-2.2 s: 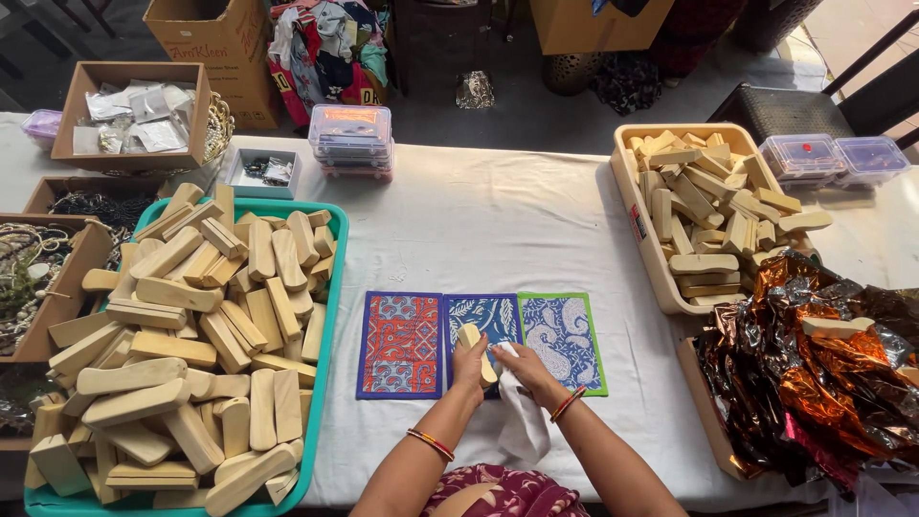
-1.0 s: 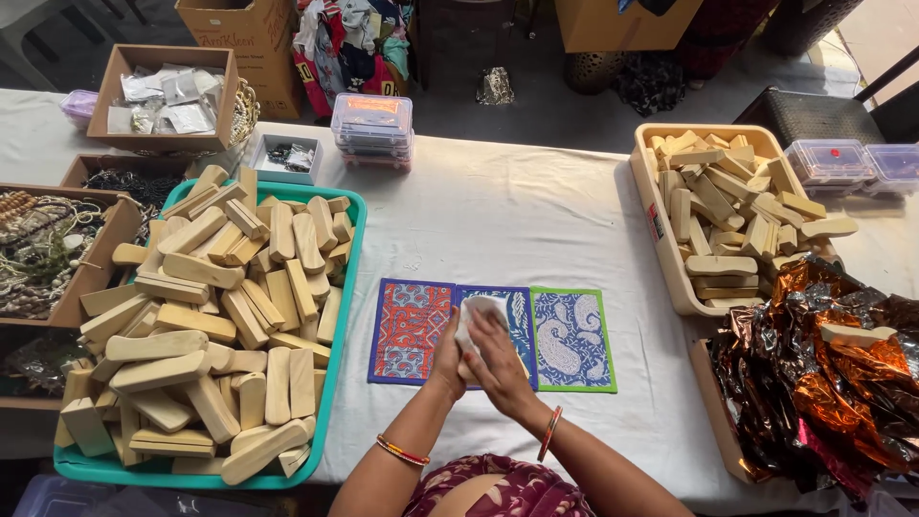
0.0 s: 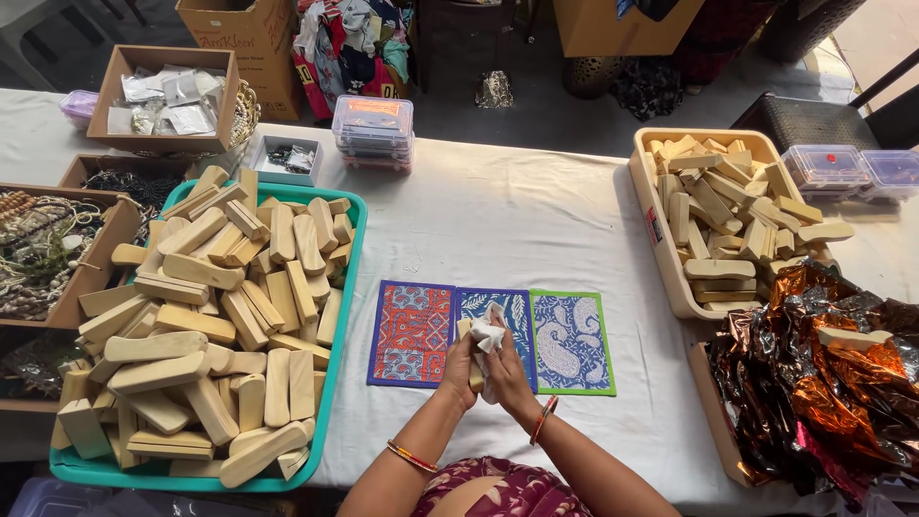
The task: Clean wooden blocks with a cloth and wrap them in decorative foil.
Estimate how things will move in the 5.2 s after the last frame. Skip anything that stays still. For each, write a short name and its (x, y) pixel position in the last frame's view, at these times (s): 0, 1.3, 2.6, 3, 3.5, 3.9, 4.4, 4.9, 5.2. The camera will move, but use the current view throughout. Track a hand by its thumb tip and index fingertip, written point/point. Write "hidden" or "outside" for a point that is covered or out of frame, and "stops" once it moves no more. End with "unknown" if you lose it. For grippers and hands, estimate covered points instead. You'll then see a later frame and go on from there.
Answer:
white cleaning cloth: (488, 345) (589, 333) stops
pale wooden block: (470, 353) (497, 344) (505, 364) (507, 364) (506, 364) (506, 363) (502, 358) (501, 360) (509, 364)
pale wooden block: hidden (507, 336) (516, 334) (509, 326) (513, 344) (515, 353) (504, 347) (501, 348) (510, 351)
left hand: (474, 327)/(489, 328) (505, 338)/(490, 339) (491, 367)/(489, 326) (493, 366)/(481, 316) (498, 370)/(492, 324) (492, 368)/(498, 335) (489, 368)/(485, 337) (500, 379)/(482, 319) (523, 334)/(514, 309)
right hand: (487, 352)/(485, 321) (504, 366)/(511, 329) (518, 338)/(519, 326) (525, 315)/(531, 301) (523, 358)/(525, 339) (514, 376)/(521, 342) (510, 367)/(526, 332) (647, 327)/(658, 319) (724, 367)/(727, 363)

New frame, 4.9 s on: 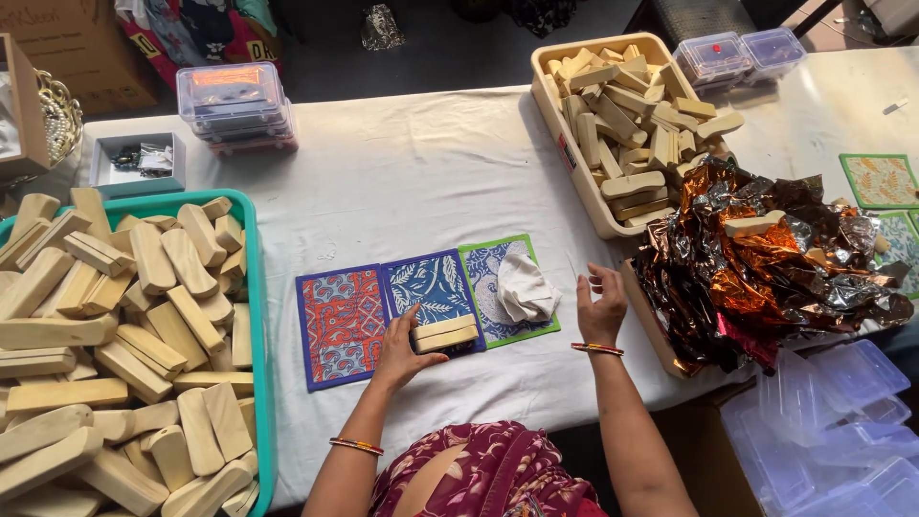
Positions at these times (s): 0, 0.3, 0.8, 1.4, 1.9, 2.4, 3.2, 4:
copper and silver foil sheet: hidden hidden hidden (689, 311) (688, 310) (671, 315) (469, 289) (427, 261)
left hand: (448, 360)/(418, 303) (461, 312)/(447, 287) (636, 331)/(630, 318) (683, 302)/(675, 310) (677, 314)/(669, 318) (660, 327)/(650, 334) (421, 265)/(418, 272) (429, 253)/(425, 242)
right hand: (580, 277)/(589, 266) (656, 298)/(658, 293) (674, 308)/(680, 305) (704, 310)/(695, 300) (710, 298)/(693, 292) (692, 294)/(688, 296) (491, 333)/(490, 316) (436, 253)/(439, 236)

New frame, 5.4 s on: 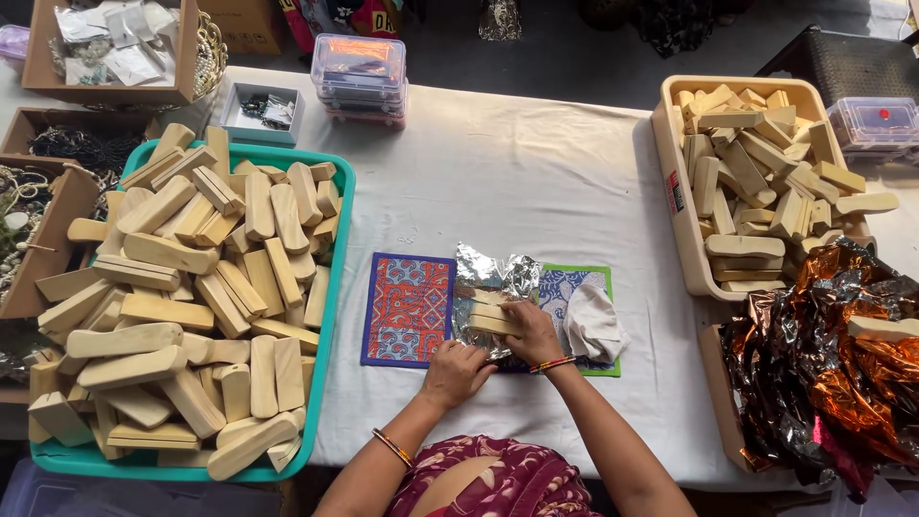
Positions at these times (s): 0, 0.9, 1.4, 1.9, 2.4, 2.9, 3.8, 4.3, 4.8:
pale wooden block: (495, 326) (510, 338) (510, 342) (509, 329) (509, 327) (498, 325) (503, 322) hidden hidden
pale wooden block: (494, 312) (512, 324) (512, 326) (510, 320) (509, 320) (499, 318) (506, 316) hidden hidden
left hand: (489, 366)/(486, 354) (487, 343)/(500, 316) (486, 352)/(489, 332) (491, 336)/(482, 332) (492, 330)/(488, 324) (489, 331)/(486, 324) (488, 325)/(479, 321) (490, 321)/(485, 316) (490, 319)/(483, 313)
right hand: (505, 333)/(503, 306) (510, 375)/(529, 318) (524, 349)/(536, 335) (532, 339)/(543, 341) (530, 336)/(543, 337) (510, 348)/(511, 334) (516, 336)/(527, 332) (522, 323)/(525, 321) (502, 345)/(503, 322)

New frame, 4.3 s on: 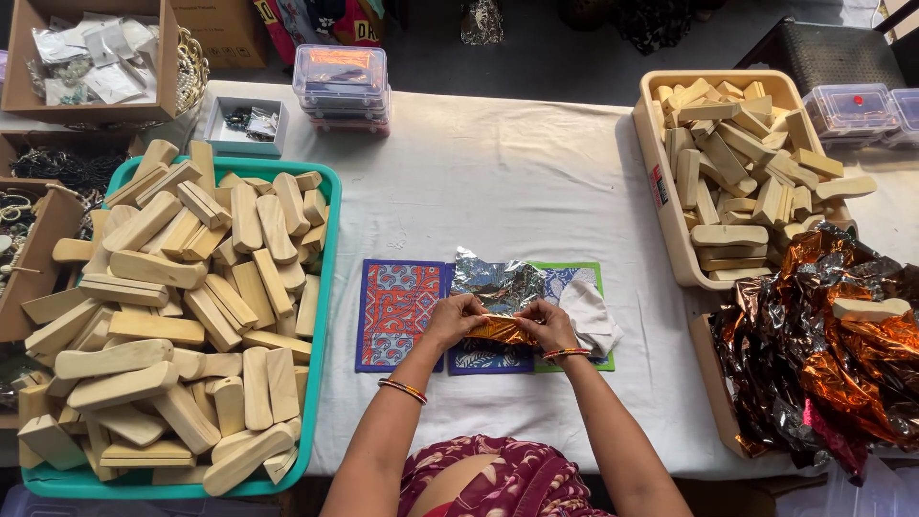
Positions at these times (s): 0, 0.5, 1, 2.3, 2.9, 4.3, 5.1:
left hand: (486, 319)/(481, 314) (486, 317)/(478, 311) (485, 313)/(477, 305) (487, 328)/(491, 299) (488, 317)/(481, 295) (491, 318)/(497, 292) (500, 313)/(491, 282)
right hand: (518, 319)/(521, 317) (498, 342)/(498, 319) (502, 345)/(502, 323) (505, 320)/(506, 300) (507, 317)/(508, 297) (513, 279)/(505, 277) (506, 302)/(504, 293)

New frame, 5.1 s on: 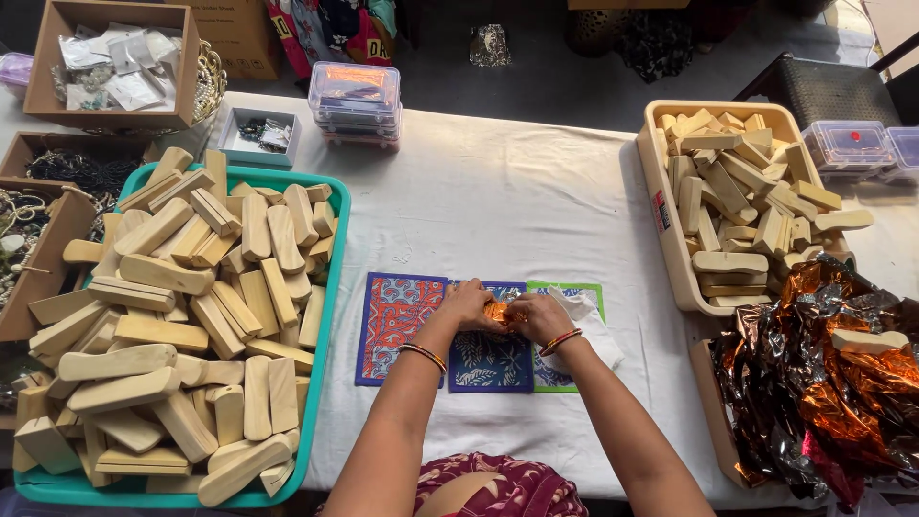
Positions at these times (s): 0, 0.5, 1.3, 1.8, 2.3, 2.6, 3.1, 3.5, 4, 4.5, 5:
copper and silver foil sheet: (498, 312) (503, 299) (500, 305) (493, 307) (489, 359) (502, 377) (512, 384) stops
left hand: (502, 334)/(495, 302) (487, 305)/(497, 292) (486, 326)/(496, 290) (475, 321)/(483, 285) (466, 359)/(467, 331) (496, 386)/(499, 335) (490, 389)/(501, 361) (484, 383)/(501, 376) stops
right hand: (509, 323)/(507, 315) (510, 300)/(507, 290) (506, 313)/(502, 295) (511, 328)/(505, 296) (509, 365)/(506, 355) (510, 377)/(512, 372) (532, 378)/(531, 372) (532, 389)/(532, 382) (523, 397)/(528, 377) (535, 402)/(536, 359) (532, 395)/(538, 386)

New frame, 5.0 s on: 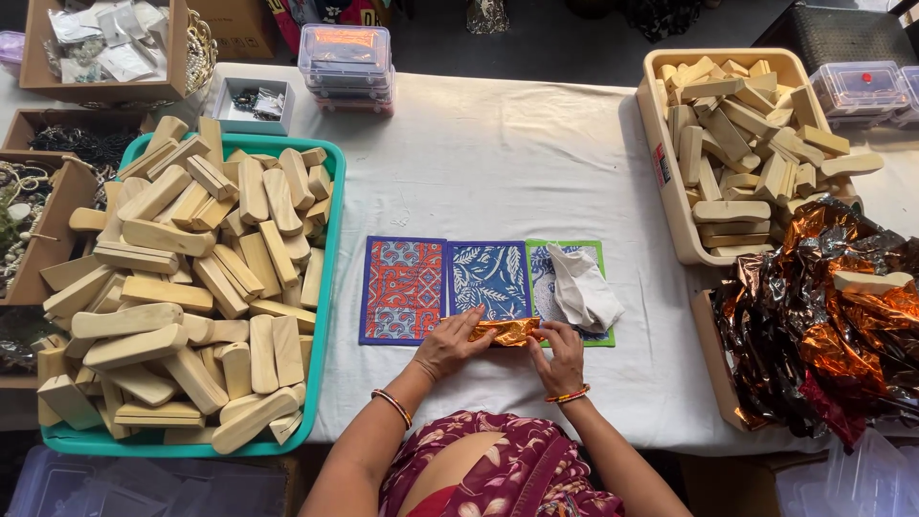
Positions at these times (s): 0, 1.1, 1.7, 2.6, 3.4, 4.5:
left hand: (477, 336)/(493, 329) (477, 335)/(495, 328) (477, 336)/(496, 329) (478, 336)/(495, 330) (456, 336)/(458, 323) (277, 382)/(245, 381)
right hand: (528, 343)/(534, 334) (528, 328)/(530, 314) (535, 342)/(528, 318) (522, 343)/(525, 323) (513, 342)/(517, 320) (513, 346)/(513, 324)

